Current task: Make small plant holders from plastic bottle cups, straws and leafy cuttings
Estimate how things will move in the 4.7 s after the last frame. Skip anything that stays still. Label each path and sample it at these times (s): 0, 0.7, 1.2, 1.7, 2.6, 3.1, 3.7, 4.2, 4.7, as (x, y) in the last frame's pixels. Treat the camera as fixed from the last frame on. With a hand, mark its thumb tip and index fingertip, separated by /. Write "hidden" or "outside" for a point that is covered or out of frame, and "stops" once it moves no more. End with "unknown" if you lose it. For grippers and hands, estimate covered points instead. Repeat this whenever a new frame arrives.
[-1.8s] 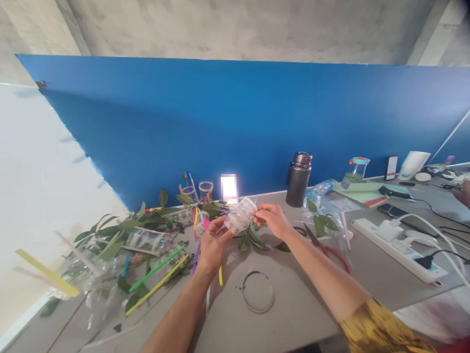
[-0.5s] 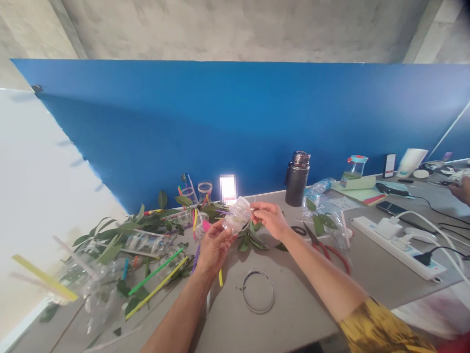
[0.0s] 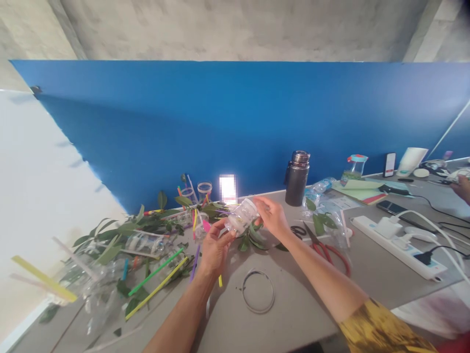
clear plastic bottle cup: (242, 217) (229, 213) (246, 235) (233, 225) (215, 214) (213, 210) (211, 212) (227, 212) (223, 208)
white tape backing strip: hidden (253, 209) (265, 198) (255, 280) (273, 232) (277, 220) hidden hidden hidden
left hand: (234, 229)/(228, 219) (217, 221)/(220, 219) (229, 224)/(238, 237) (223, 221)/(229, 230) (202, 221)/(214, 219) (199, 220)/(211, 217) (198, 219)/(210, 217) (218, 222)/(225, 216) (214, 219)/(220, 215)
right hand: (255, 203)/(253, 201) (258, 209)/(259, 213) (264, 177)/(270, 182) (237, 270)/(241, 267) (253, 200)/(262, 203) (280, 232)/(286, 236) outside (227, 240)/(229, 218) unknown

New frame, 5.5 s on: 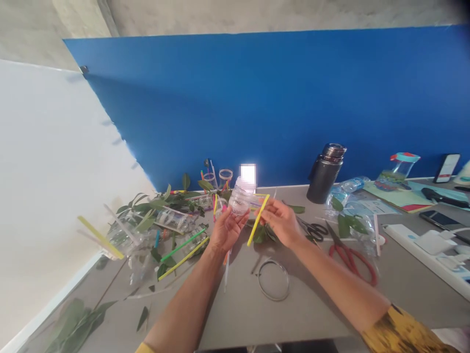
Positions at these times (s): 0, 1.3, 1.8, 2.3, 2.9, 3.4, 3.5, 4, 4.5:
clear plastic bottle cup: (242, 197) (244, 203) (248, 205) (244, 204) stops
short yellow straw: (258, 220) (254, 197) (257, 198) (257, 199) (258, 200) (254, 201) (257, 199) stops
left hand: (233, 206)/(237, 203) (244, 211)/(243, 208) (247, 213)/(247, 206) (247, 213)/(238, 203) stops
right hand: (259, 214)/(257, 209) (255, 190)/(257, 193) (253, 199)/(257, 203) (248, 209)/(249, 208) (250, 205)/(251, 206) (260, 191)/(252, 199) (256, 195)/(253, 198) (253, 200)/(251, 198) (251, 204)/(252, 205)

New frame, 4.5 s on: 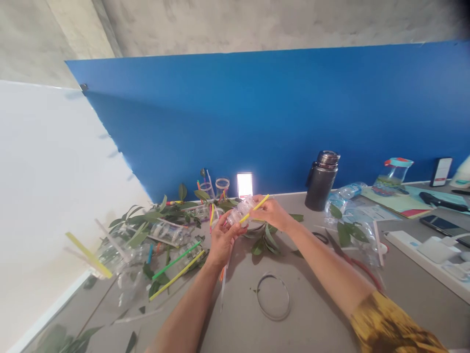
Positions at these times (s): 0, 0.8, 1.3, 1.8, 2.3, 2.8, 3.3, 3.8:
clear plastic bottle cup: (241, 212) (220, 200) (223, 201) (235, 209) stops
short yellow straw: (254, 209) (210, 191) (215, 193) (231, 199) (229, 198) (230, 201) (233, 201) (229, 197)
orange straw: (222, 274) (222, 274) (225, 252) (250, 206) (253, 220) (279, 189) (254, 208) (250, 238)
left hand: (240, 223)/(234, 210) (205, 208)/(217, 209) (210, 210)/(220, 209) (225, 213)/(231, 210) (233, 219)/(230, 215) stops

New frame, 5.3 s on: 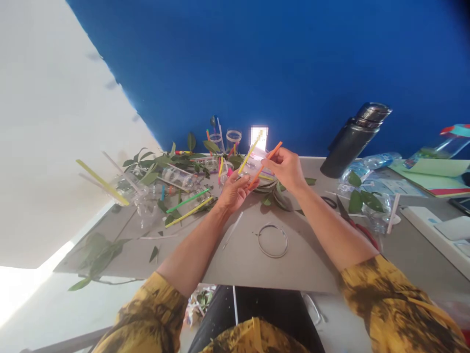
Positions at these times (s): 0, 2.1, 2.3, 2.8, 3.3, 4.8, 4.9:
clear plastic bottle cup: (250, 170) (244, 166) stops
short yellow straw: (250, 153) (240, 154) (238, 148) (245, 150) (250, 150) (246, 154) (246, 154)
orange straw: (267, 162) (253, 156) (249, 152) (259, 154) (262, 155) stops
pale pink translucent straw: (235, 305) hidden (264, 201) (271, 206) stops
left hand: (251, 176)/(248, 170) (247, 173)/(242, 172) (243, 170)/(239, 171) (247, 172)/(243, 167) (249, 173)/(245, 170) (246, 172)/(234, 160) (247, 174)/(235, 160)

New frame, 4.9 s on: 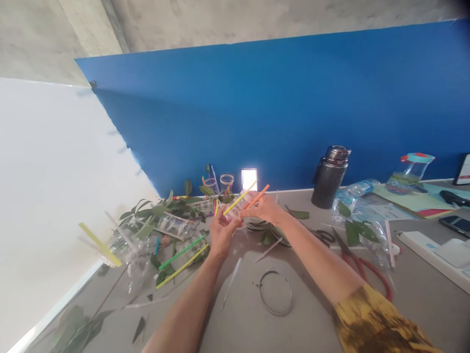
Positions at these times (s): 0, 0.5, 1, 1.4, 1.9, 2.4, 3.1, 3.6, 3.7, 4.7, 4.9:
short yellow straw: (240, 198) (238, 197) (237, 197) (239, 196) (243, 195) (246, 193) (239, 200) (228, 192) (225, 191) (231, 194) (227, 194)
orange straw: (254, 200) (252, 198) (251, 199) (252, 198) (256, 198) (257, 199) (254, 201) (235, 190) (229, 188) (236, 196) (234, 191)
pale pink translucent straw: (268, 250) (268, 250) (268, 250) (268, 250) (268, 250) (268, 250) (268, 250) (269, 251) (266, 253) (250, 201) (250, 195)
left hand: (242, 217)/(230, 204) (240, 215)/(231, 204) (240, 215)/(231, 204) (242, 215)/(231, 203) (242, 216)/(230, 201) (238, 215)/(230, 200) (241, 216)/(232, 205) (228, 207)/(234, 203) (224, 206)/(233, 204) (238, 213)/(231, 202) (237, 214)/(232, 207)
right hand: (240, 214)/(242, 208) (241, 208)/(243, 204) (245, 201)/(246, 200) (244, 208)/(243, 203) (245, 209)/(247, 208) (246, 205)/(247, 205) (241, 213)/(244, 209) (263, 254)/(264, 248) (262, 262)/(262, 250) (249, 199)/(246, 201) (242, 199)/(247, 199)

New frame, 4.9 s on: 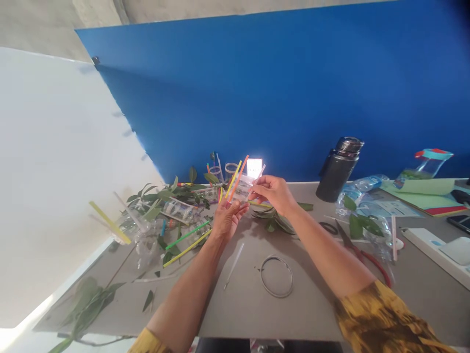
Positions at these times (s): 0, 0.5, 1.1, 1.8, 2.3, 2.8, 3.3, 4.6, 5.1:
clear plastic bottle cup: (242, 189) (241, 191) (243, 192) (249, 195) stops
short yellow straw: (232, 181) (234, 180) (237, 183) (248, 182) stops
orange straw: (239, 178) (241, 179) (244, 180) (252, 180) (252, 184) (253, 185) (254, 183) (255, 183) (250, 184)
pale pink translucent straw: (256, 182) (250, 190) (251, 192) (254, 195) (256, 195) stops
left hand: (242, 201)/(237, 194) (247, 204)/(237, 191) stops
right hand: (248, 186)/(253, 187) (245, 189)/(248, 193) (251, 191)/(254, 187) (254, 191)/(259, 195) (251, 201)/(255, 192) (249, 202)/(249, 192) (249, 203)/(248, 190) (258, 190)/(261, 193) (257, 197)/(256, 193)

